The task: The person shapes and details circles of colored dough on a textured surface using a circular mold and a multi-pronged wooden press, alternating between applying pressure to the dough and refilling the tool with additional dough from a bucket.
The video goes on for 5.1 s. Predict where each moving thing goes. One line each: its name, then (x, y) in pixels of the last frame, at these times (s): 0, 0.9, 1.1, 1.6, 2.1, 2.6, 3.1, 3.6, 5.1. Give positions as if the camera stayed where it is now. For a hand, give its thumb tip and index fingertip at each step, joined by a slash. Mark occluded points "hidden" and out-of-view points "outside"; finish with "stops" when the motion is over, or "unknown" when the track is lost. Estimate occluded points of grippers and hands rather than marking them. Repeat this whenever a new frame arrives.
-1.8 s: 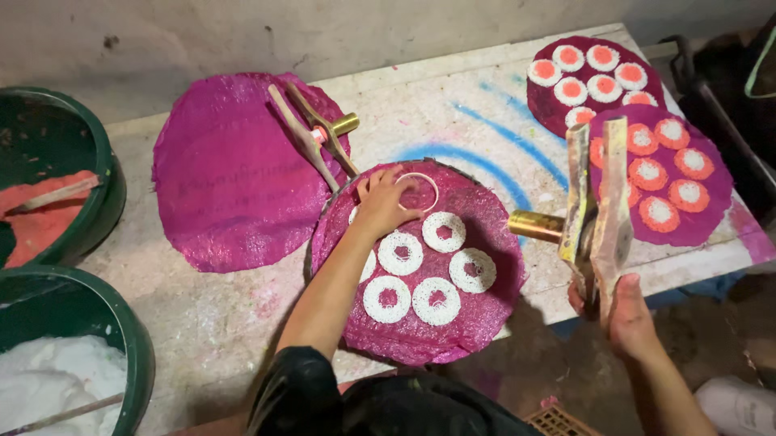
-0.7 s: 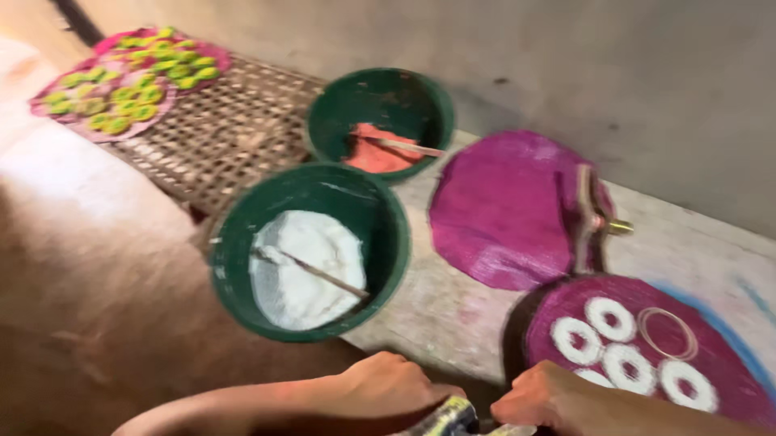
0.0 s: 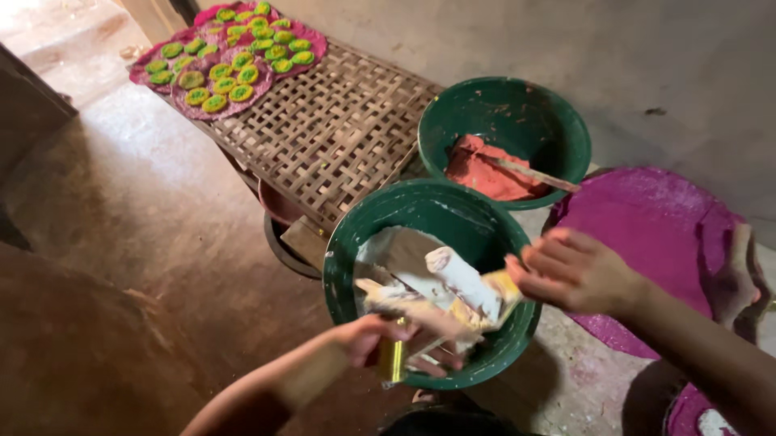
wooden press with brass nozzle (white dough): (430, 309) (327, 255) (325, 252) (417, 261) (436, 281) (423, 262) (406, 229) (359, 197) outside
wooden spatula stick (white dough): (400, 281) (399, 292) (419, 323) (492, 295) (507, 294) (511, 284) (459, 294) (436, 309) hidden
left hand: (394, 340)/(436, 337) (350, 269)/(323, 242) (347, 265)/(322, 235) (430, 276)/(424, 241) (457, 300)/(453, 262) (432, 277)/(428, 226) (414, 252)/(412, 224) (384, 216)/(378, 196) outside
right hand: (521, 276)/(510, 262) (413, 298)/(406, 291) (435, 330)/(420, 321) (525, 308)/(503, 312) (484, 307)/(479, 296) (491, 291)/(488, 283) (482, 312)/(468, 282) (464, 336)/(447, 302) outside

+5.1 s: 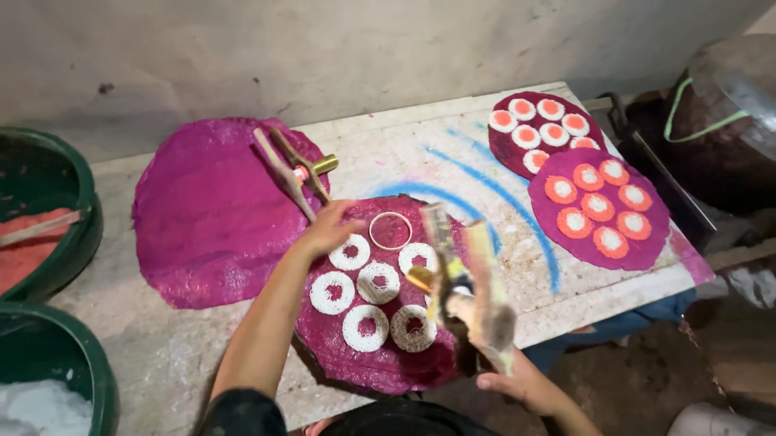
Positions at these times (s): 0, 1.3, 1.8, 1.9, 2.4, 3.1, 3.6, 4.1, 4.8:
wooden press with brass nozzle (white dough): (467, 303) (337, 284) (318, 265) (322, 268) (318, 255) (398, 224) (284, 194) (198, 247) (198, 247)
wooden press with brass nozzle (pink dough): (297, 173) (297, 173) (297, 173) (297, 173) (297, 173) (297, 173) (297, 173) (282, 158) (298, 222)
thin circular ring mold: (390, 230) (390, 230) (390, 230) (390, 230) (390, 230) (328, 280) (243, 306) (212, 381) hidden
left hand: (368, 222)/(356, 203) (235, 243)/(258, 222) (224, 240)/(242, 234) (230, 245)/(250, 236) (233, 223)/(249, 222) (326, 277)/(308, 233) (256, 335)/(214, 281) (238, 401)/(181, 356) (155, 216)/(192, 183)
right hand: (481, 383)/(471, 333) (395, 280)/(402, 325) (336, 261)/(365, 298) (341, 264)/(369, 299) (333, 258)/(358, 276) (430, 230)/(433, 269) (305, 242)/(330, 219) (267, 193)/(295, 152) (334, 262)/(318, 251)

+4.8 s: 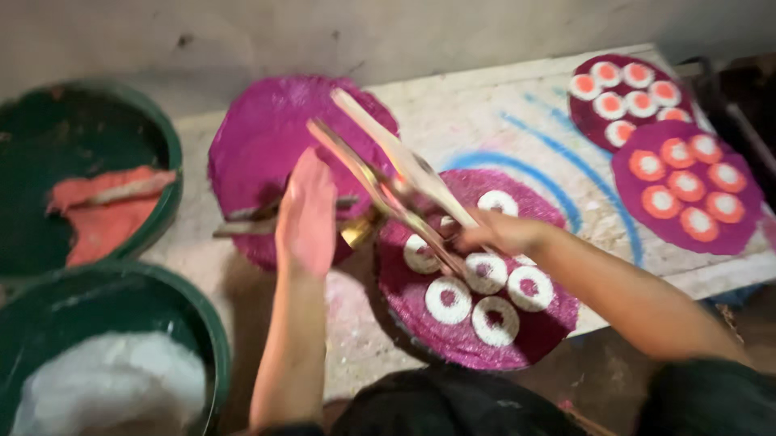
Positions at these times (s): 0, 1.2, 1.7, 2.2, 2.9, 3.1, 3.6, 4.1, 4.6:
wooden press with brass nozzle (pink dough): (398, 194) (409, 218) (438, 244) (456, 246) (526, 223) (516, 210) (490, 181) (519, 163) (532, 160)
left hand: (292, 189)/(312, 149) (343, 175)/(362, 182) (377, 208)/(391, 215) (388, 194)/(403, 202) (436, 176)/(449, 189) (431, 160)/(444, 173) (407, 149)/(417, 160) (433, 123)/(442, 133) (446, 130)/(452, 140)
right hand: (456, 244)/(430, 229) (459, 234)/(466, 258) (492, 274)/(504, 300) (502, 267)/(500, 299) (545, 242)/(555, 269) (543, 233)/(534, 252) (507, 204)/(512, 222) (537, 197)/(531, 227) (544, 187)/(541, 198)

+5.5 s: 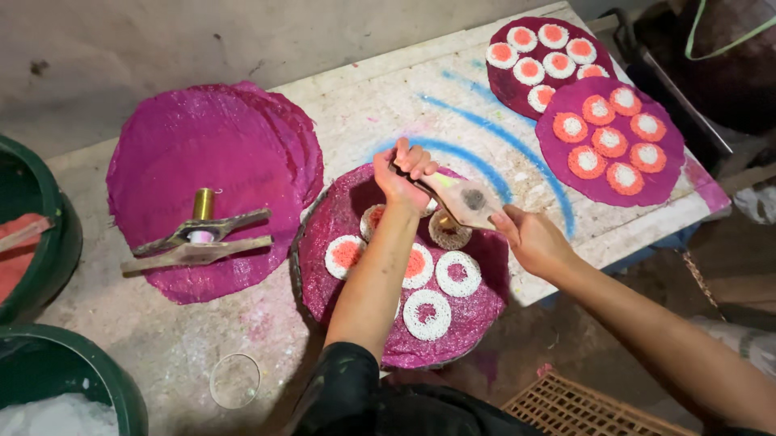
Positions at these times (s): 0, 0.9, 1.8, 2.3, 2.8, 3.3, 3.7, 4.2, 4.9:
wooden press with brass nozzle (pink dough): (461, 200) (496, 186) outside outside outside outside outside outside outside
wooden spatula stick (pink dough): (24, 233) (24, 233) (24, 233) (24, 233) outside outside (20, 246) (53, 263) outside
left hand: (392, 150)/(398, 163) (441, 225)/(426, 196) outside outside outside outside outside outside outside
right hand: (497, 217)/(505, 221) (527, 208)/(524, 226) outside outside outside outside outside (33, 274)/(40, 272) outside

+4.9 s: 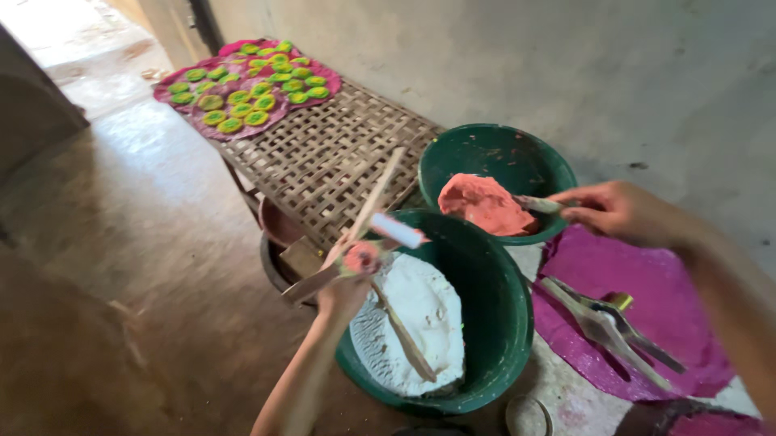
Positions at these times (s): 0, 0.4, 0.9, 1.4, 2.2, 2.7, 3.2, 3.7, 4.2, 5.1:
wooden press with brass nozzle (pink dough): (361, 251) (448, 283) (426, 294) (408, 289) (428, 307) (401, 270) (406, 262) (361, 229) (583, 425) outside
wooden spatula stick (pink dough): (540, 205) (542, 274) (543, 303) (572, 297) (557, 315) (446, 293) (450, 305) (507, 218) (505, 240) (505, 240)
left hand: (372, 260)/(367, 243) (455, 308)/(449, 270) (445, 318)/(438, 280) (426, 305)/(419, 288) (437, 324)/(446, 299) (411, 279)/(402, 247) (419, 276)/(412, 249) (380, 254)/(373, 238) outside/(569, 421) outside
right hand: (566, 219)/(550, 209) (518, 295)/(503, 286) (515, 316)/(494, 298) (562, 317)/(528, 293) (493, 326)/(483, 307) (466, 318)/(460, 286) (466, 324)/(456, 288) (527, 225)/(519, 205) outside/(695, 373) outside

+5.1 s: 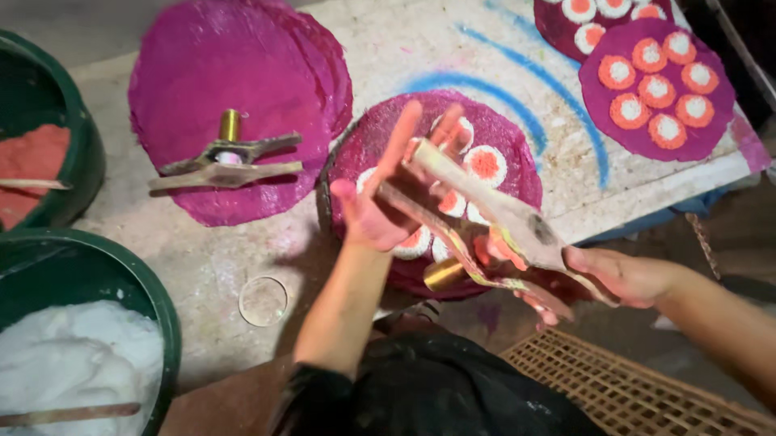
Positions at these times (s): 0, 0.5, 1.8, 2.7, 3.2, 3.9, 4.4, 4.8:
wooden press with brass nozzle (pink dough): (500, 242) (485, 221) (508, 175) (285, 285) (309, 307) (329, 272) stops
round magenta mesh mat with white dough rings: (436, 196) (436, 196) (436, 196) (441, 206) (443, 202) (423, 203) (459, 191) (607, 158)
left hand: (348, 193)/(422, 124) (388, 156)/(406, 168) (416, 110)/(436, 124) (227, 217)/(233, 214) (278, 220)/(237, 206) (351, 226)/(340, 222) (411, 173)/(404, 170) (560, 94)/(554, 89)
right hand: (563, 248)/(515, 284) (525, 247)/(525, 275) (542, 201)/(551, 231) (538, 197)/(546, 183) (526, 187)/(538, 180) (512, 163)/(520, 157) (576, 147)/(580, 143) (742, 155)/(747, 157)

